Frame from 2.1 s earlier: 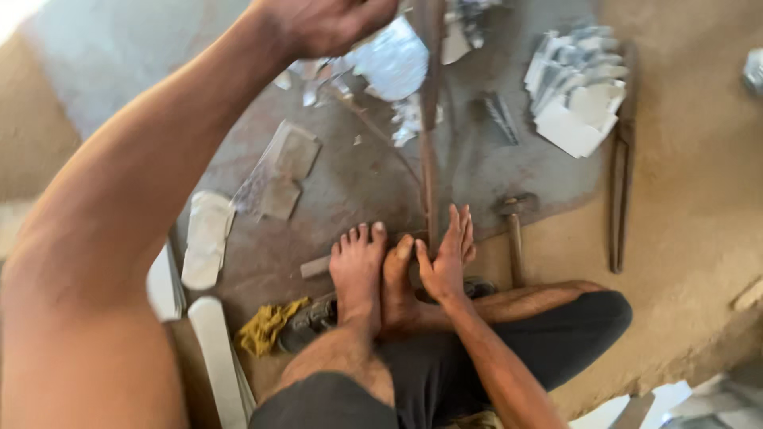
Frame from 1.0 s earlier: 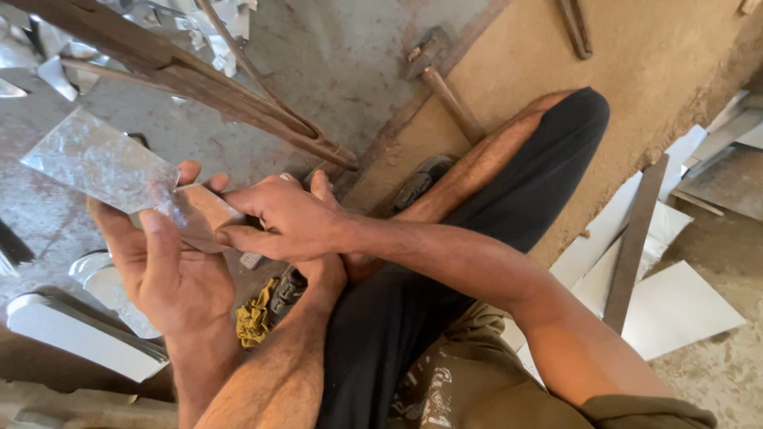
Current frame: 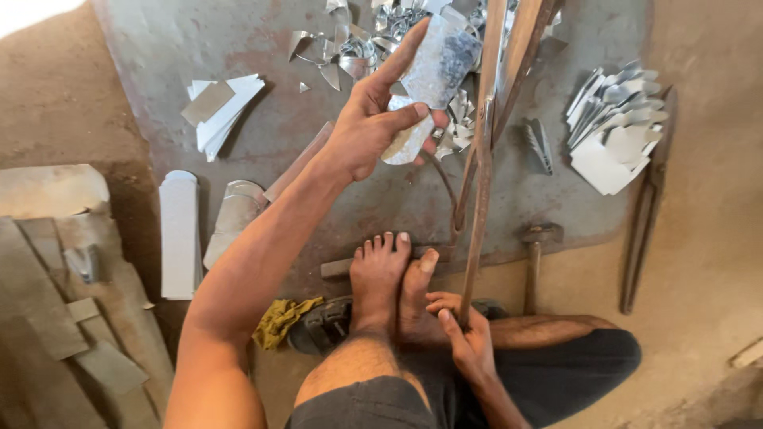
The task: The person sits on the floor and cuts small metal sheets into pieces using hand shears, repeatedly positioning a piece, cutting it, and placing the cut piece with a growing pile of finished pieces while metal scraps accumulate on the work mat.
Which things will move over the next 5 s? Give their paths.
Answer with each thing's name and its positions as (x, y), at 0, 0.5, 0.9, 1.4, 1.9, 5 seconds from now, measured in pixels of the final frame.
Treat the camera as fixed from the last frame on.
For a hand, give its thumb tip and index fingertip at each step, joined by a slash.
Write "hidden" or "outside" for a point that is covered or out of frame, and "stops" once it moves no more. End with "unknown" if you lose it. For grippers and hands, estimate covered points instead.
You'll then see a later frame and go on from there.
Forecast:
left hand: (426, 114)/(421, 25) (443, 121)/(453, 34) (440, 120)/(456, 28) (448, 111)/(469, 19) (427, 103)/(483, 14) (363, 80)/(357, 54)
right hand: (443, 313)/(433, 312) (447, 308)/(430, 307) (447, 308)/(430, 304) (444, 287)/(439, 263) (439, 285)/(439, 257) (433, 300)/(466, 263)

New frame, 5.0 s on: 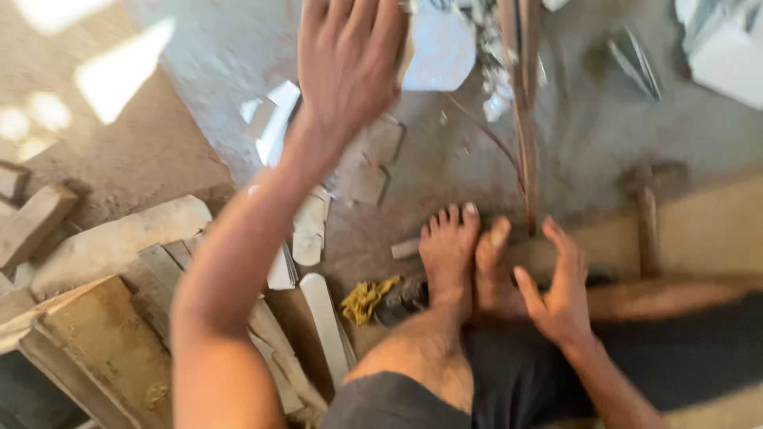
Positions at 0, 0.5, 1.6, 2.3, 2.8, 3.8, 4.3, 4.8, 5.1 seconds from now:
shiny notched metal sheet: (423, 50) (291, 230) (290, 245) stops
stack of dull notched metal sheets: (372, 161) (372, 161) (370, 138) (389, 177) (415, 256) (438, 229) (456, 225) (471, 227) (472, 226)
left hand: (391, 51)/(375, 27) (325, 227)/(279, 214) (371, 162)/(352, 140) (404, 199)/(396, 133) (438, 284)/(438, 199) (460, 259)/(462, 165) (478, 259)/(479, 165) (484, 267)/(490, 168) (479, 269)/(489, 172)
right hand: (519, 262)/(553, 218) (527, 253)/(548, 219) (495, 111)/(571, 54) (475, 156)/(515, 120) (420, 257)/(402, 187) (450, 240)/(450, 131) (455, 281)/(453, 192) (458, 281)/(475, 205) (460, 284)/(473, 195)

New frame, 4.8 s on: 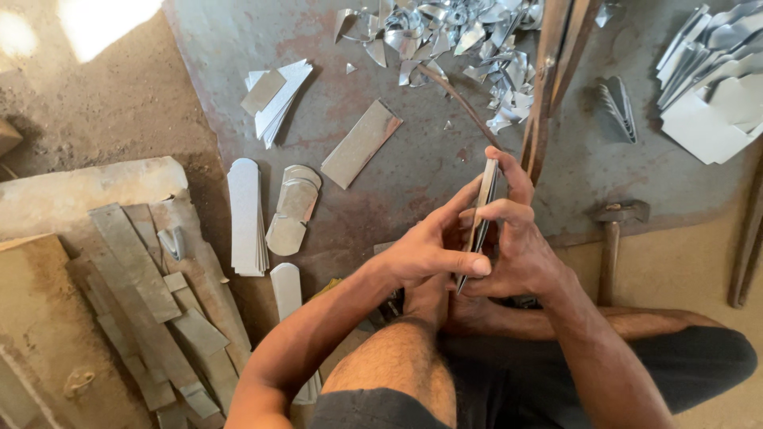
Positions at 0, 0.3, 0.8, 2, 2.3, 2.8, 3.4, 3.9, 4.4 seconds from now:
large rusty metal shears: (550, 69) (550, 69) (550, 69) (549, 68) (555, 58) (554, 70) (550, 77) (554, 85) (550, 79)
stack of dull notched metal sheets: (478, 223) (480, 222) (514, 175) outside outside outside outside outside (568, 8)
left hand: (480, 267)/(491, 177) (475, 268)/(490, 180) (484, 214)/(506, 121) outside outside (540, 14)/outside (543, 19)/outside (549, 23)/outside (542, 25)/outside
right hand: (447, 282)/(484, 203) (448, 285)/(485, 192) (499, 186)/(504, 171) (491, 272)/(523, 232) (492, 289)/(485, 268) (499, 273)/(505, 239) (500, 269)/(513, 232) (500, 256)/(526, 221) (495, 284)/(506, 248)

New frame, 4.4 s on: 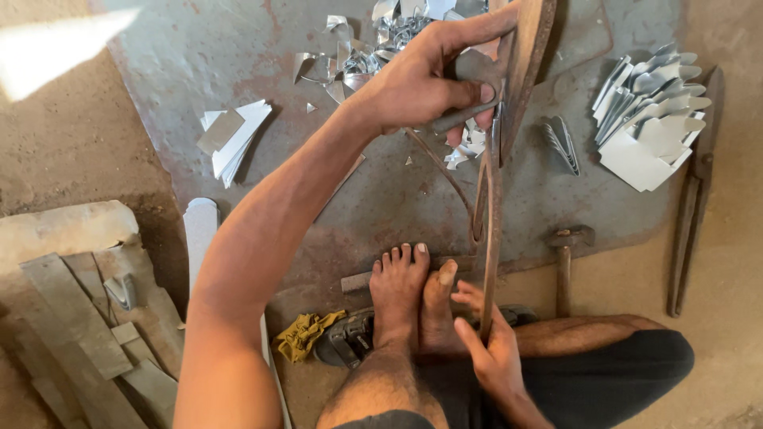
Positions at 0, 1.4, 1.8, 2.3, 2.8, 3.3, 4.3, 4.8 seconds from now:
large rusty metal shears: (496, 129) (494, 118) (497, 132) (497, 136) (495, 138) (493, 133) (501, 145) (531, 145)
stack of dull notched metal sheets: (507, 72) outside (524, 55) (520, 67) (521, 67) (518, 66) (513, 78) (356, 237)
left hand: (485, 85)/(524, 11) outside (474, 36)/(477, 12) (484, 48)/(458, 60) (486, 50)/(470, 51) (481, 62)/(462, 56) (473, 58)/(485, 16) (342, 258)/(337, 236)
right hand: (459, 315)/(467, 279) (454, 294)/(494, 249) (459, 327)/(449, 306) (462, 323)/(447, 305) (468, 309)/(458, 285) (460, 293)/(483, 259) (454, 316)/(479, 287) (356, 255)/(355, 254)

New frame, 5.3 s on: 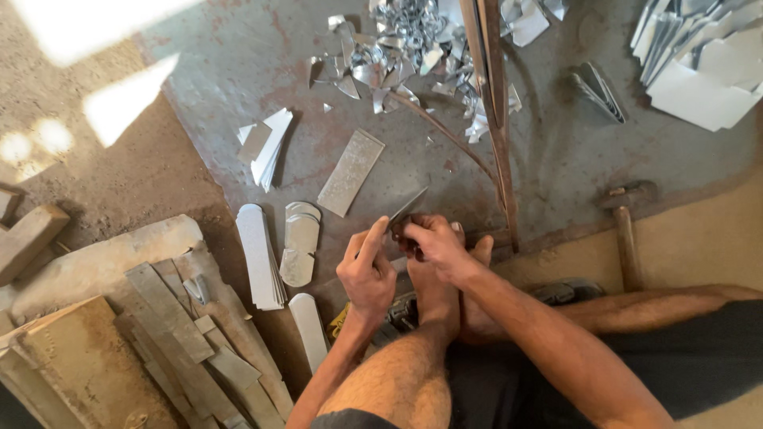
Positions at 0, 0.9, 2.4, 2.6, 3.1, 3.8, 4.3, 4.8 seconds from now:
stack of dull notched metal sheets: (396, 220) (392, 224) (450, 216) (480, 208) (496, 204) outside (490, 31) (507, 15)
left hand: (375, 245)/(383, 217) (380, 226)/(379, 206) (455, 250)/(439, 196) (468, 233)/(453, 162) (478, 286)/(484, 158) outside (481, 28)/outside (486, 31)/outside
right hand: (402, 231)/(403, 235) (422, 221)/(406, 181) (453, 264)/(485, 197) (474, 218)/(477, 197) (498, 210)/(497, 192) (494, 289)/(517, 246) (497, 302)/(487, 283) (505, 272)/(523, 230)

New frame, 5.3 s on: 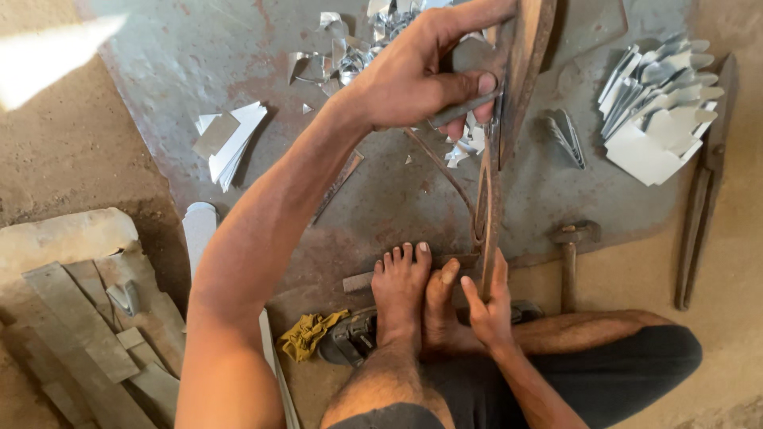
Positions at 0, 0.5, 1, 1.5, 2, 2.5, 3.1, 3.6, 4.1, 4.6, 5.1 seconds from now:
large rusty metal shears: (496, 129) (494, 131) (504, 145) (504, 145) (497, 119) (495, 133) (499, 133) (502, 126) (501, 132) (499, 126) (499, 126)
stack of dull notched metal sheets: (513, 60) (451, 47) (464, 284) (490, 257) (502, 2) (527, 60) (538, 60) (541, 58) (527, 73) (365, 224) (374, 235)
left hand: (490, 83)/outside (464, 87)/outside (429, 289)/(472, 233) (471, 245)/(496, 216) outside/(435, 16) (477, 42)/(452, 65) (490, 38)/(460, 60) (492, 42)/(471, 45) (491, 58)/(510, 16) (350, 238)/(349, 216) (349, 272)/(365, 235)
right hand: (468, 285)/(487, 251) (466, 330)/(486, 287) (472, 291)/(467, 281) (499, 270)/(502, 243) (455, 330)/(453, 309) (455, 329)/(448, 310) (468, 306)/(466, 278) (472, 275)/(497, 243) (459, 309)/(464, 290) (363, 236)/(356, 238) (368, 257)/(370, 250)

